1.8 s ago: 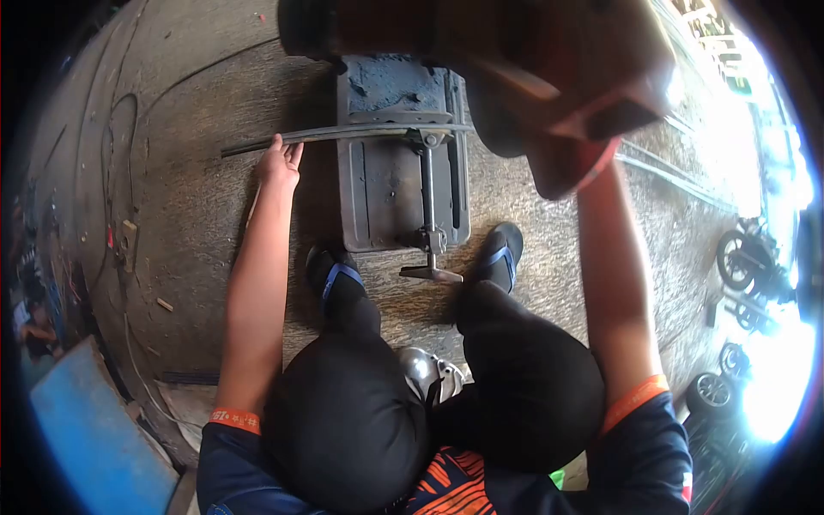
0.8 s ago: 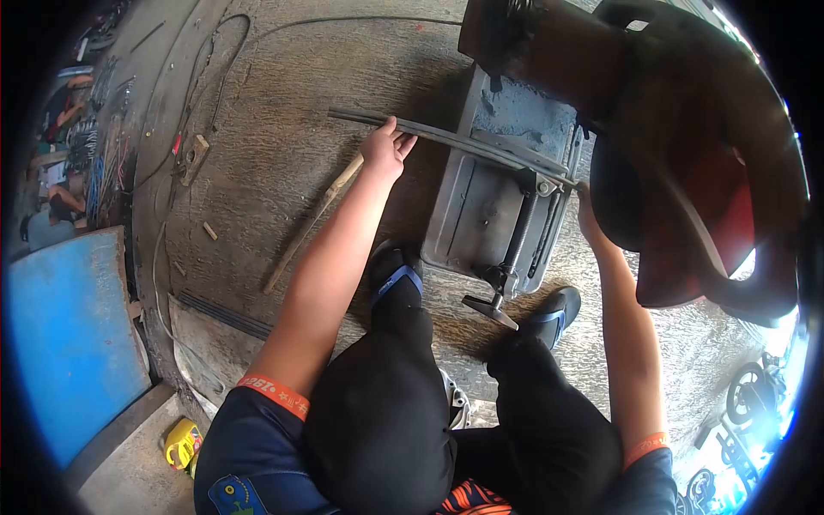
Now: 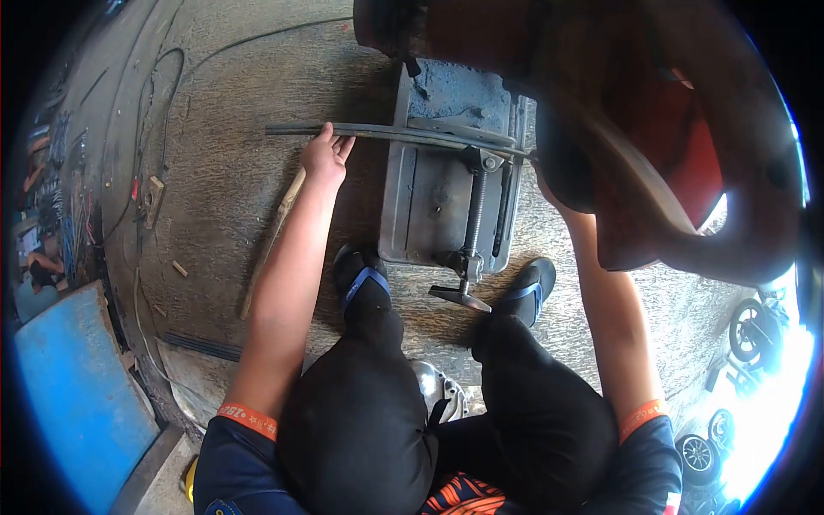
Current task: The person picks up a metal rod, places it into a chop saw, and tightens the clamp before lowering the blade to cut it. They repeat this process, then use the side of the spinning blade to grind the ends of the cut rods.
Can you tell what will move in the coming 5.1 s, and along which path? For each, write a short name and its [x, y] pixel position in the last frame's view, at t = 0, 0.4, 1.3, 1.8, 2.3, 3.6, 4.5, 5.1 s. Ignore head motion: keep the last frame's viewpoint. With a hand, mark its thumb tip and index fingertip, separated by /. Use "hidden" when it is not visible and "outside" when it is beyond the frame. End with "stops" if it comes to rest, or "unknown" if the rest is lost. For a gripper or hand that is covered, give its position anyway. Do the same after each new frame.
bundle of long steel rods: [435, 139] [436, 139] [608, 185] [546, 158] [548, 159] [635, 256] stops
red chop saw: [624, 116] [626, 129] [558, 188] [644, 218] [636, 211] [529, 173] [535, 202] [536, 200]
left hand: [326, 123]/[335, 124] [326, 122]/[335, 123] [321, 118]/[333, 119] [326, 114]/[337, 119] [282, 150]/[295, 152] [347, 287]/[344, 269] [457, 285]/[451, 276] [449, 284]/[452, 282]
right hand: [542, 146]/[555, 131] [669, 127]/[682, 76] [581, 267]/[631, 225] [577, 283]/[623, 253] [573, 279]/[622, 252] [539, 285]/[627, 219] [556, 289]/[636, 244] [557, 290]/[634, 237]

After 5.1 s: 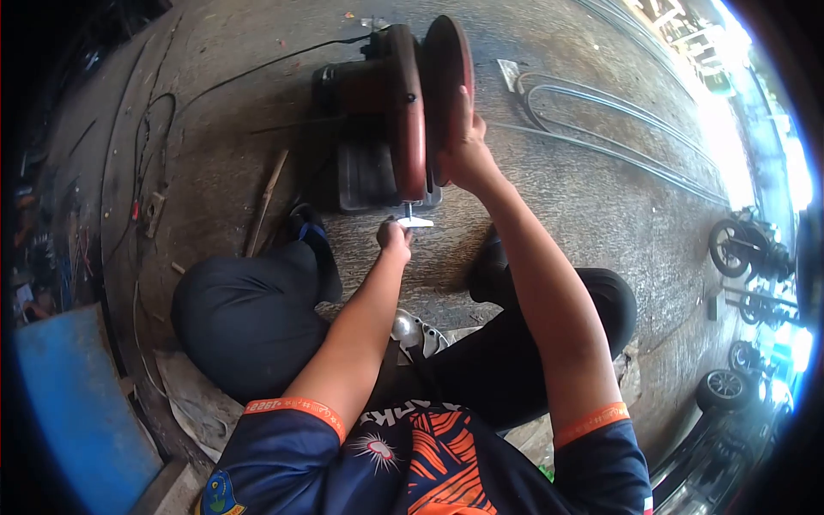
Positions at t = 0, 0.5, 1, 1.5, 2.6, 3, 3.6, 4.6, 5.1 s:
left hand: [399, 221]/[401, 219] [403, 234]/[413, 235] [462, 288]/[458, 287] [401, 212]/[404, 212] [417, 226]/[416, 225] [409, 227]/[417, 231] [455, 302]/[450, 298] [406, 212]/[411, 213] [417, 214]/[402, 212]

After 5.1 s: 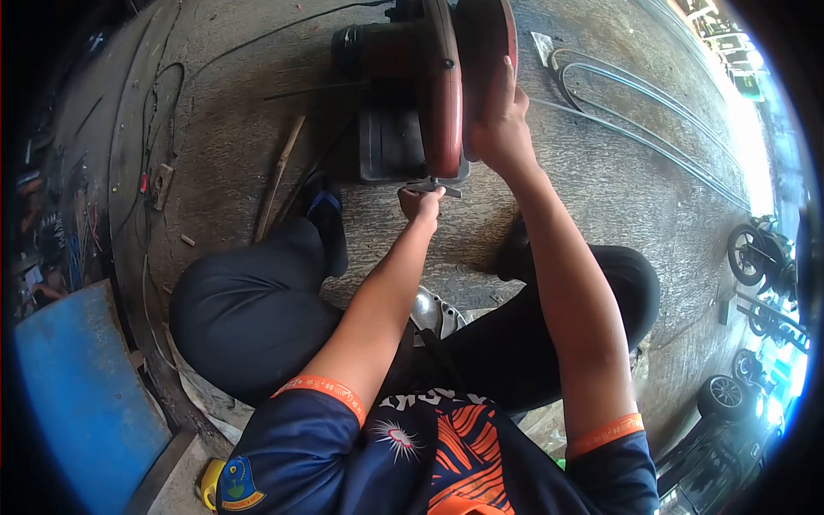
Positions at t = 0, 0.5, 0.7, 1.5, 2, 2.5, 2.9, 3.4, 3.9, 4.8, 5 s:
red chop saw: [448, 64] [454, 59] [454, 59] [439, 56] [449, 48] [457, 31] [463, 33] [468, 32] [474, 31] [464, 21] [464, 18]
left hand: [444, 189]/[427, 185] [428, 186]/[423, 185] [426, 186]/[422, 186] [476, 93]/[442, 74] [474, 22]/[447, 19] outside outside outside outside outside outside
right hand: [485, 116]/[512, 61] [507, 148]/[517, 142] [449, 208]/[459, 186] [455, 180]/[432, 180] [458, 179]/[430, 185] [457, 176]/[437, 189] [458, 176]/[433, 181] [457, 176]/[431, 178] [456, 175]/[428, 180] [524, 139]/[533, 143] [577, 32]/[578, 24]

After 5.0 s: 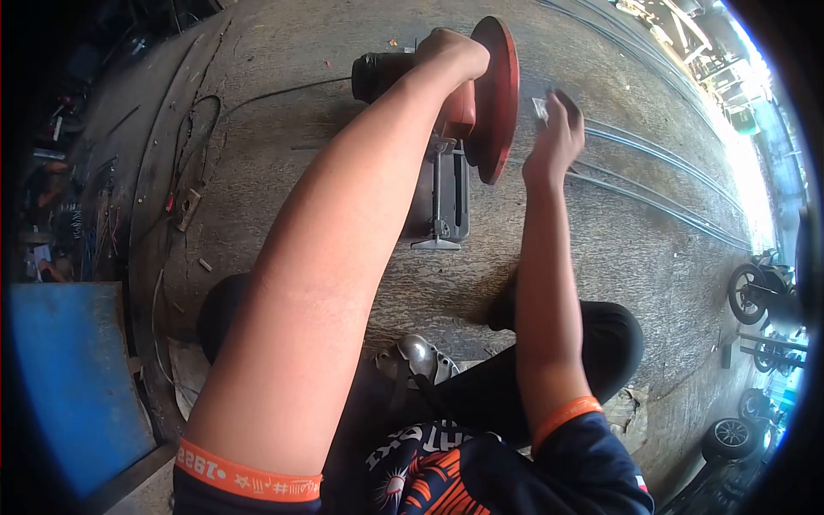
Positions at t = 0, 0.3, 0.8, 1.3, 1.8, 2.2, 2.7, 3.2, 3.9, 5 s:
red chop saw: [466, 90] [464, 91] [456, 106] [452, 103] [452, 111] [451, 114] [451, 120] stops
left hand: [468, 63]/[456, 59] [470, 71]/[463, 70] [469, 102]/[456, 97] [466, 120]/[457, 123] [466, 141]/[454, 140] [464, 147]/[450, 148] [463, 160]/[451, 166] [459, 169]/[443, 170] [459, 179]/[439, 162] [457, 187]/[439, 165]
right hand: [549, 102]/[552, 94] [493, 79]/[519, 59] [488, 115]/[513, 83] [490, 130]/[514, 99] [486, 143]/[507, 113] [483, 148]/[506, 120] [482, 155]/[508, 129] [481, 163]/[509, 136] [479, 164]/[506, 138] [477, 171]/[503, 145]

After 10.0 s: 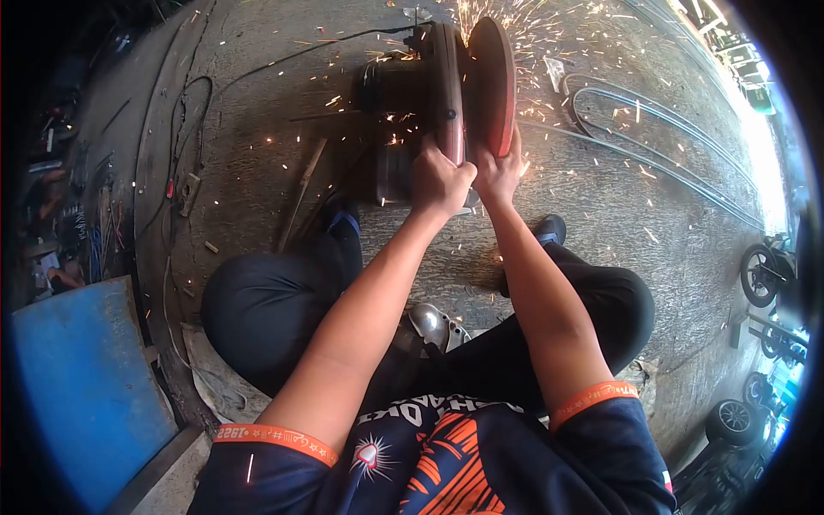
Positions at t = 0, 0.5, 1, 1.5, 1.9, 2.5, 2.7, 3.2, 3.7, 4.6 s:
red chop saw: [451, 93] [451, 93] [451, 93] [451, 94] [451, 95] [450, 96] [450, 95] [451, 96] [478, 39] [477, 45]
metal clamp screw with T-handle: [463, 210] [463, 210] [463, 210] [463, 210] [463, 210] [463, 210] [463, 210] [463, 210] [446, 212] [445, 207]
left hand: [465, 163]/[445, 139] [466, 163]/[447, 137] [467, 163]/[448, 139] [465, 165]/[445, 140] [466, 164]/[446, 140] [463, 166]/[445, 142] [463, 168]/[444, 143] [469, 155]/[450, 131] [492, 11]/[489, 16] [494, 13]/[490, 20]
right hand: [485, 146]/[511, 117] [485, 145]/[508, 118] [483, 144]/[510, 118] [483, 143]/[509, 118] [482, 144]/[507, 120] [482, 145]/[506, 119] [481, 147]/[506, 121] [501, 138]/[510, 122] [440, 212]/[444, 209] [405, 260]/[408, 254]

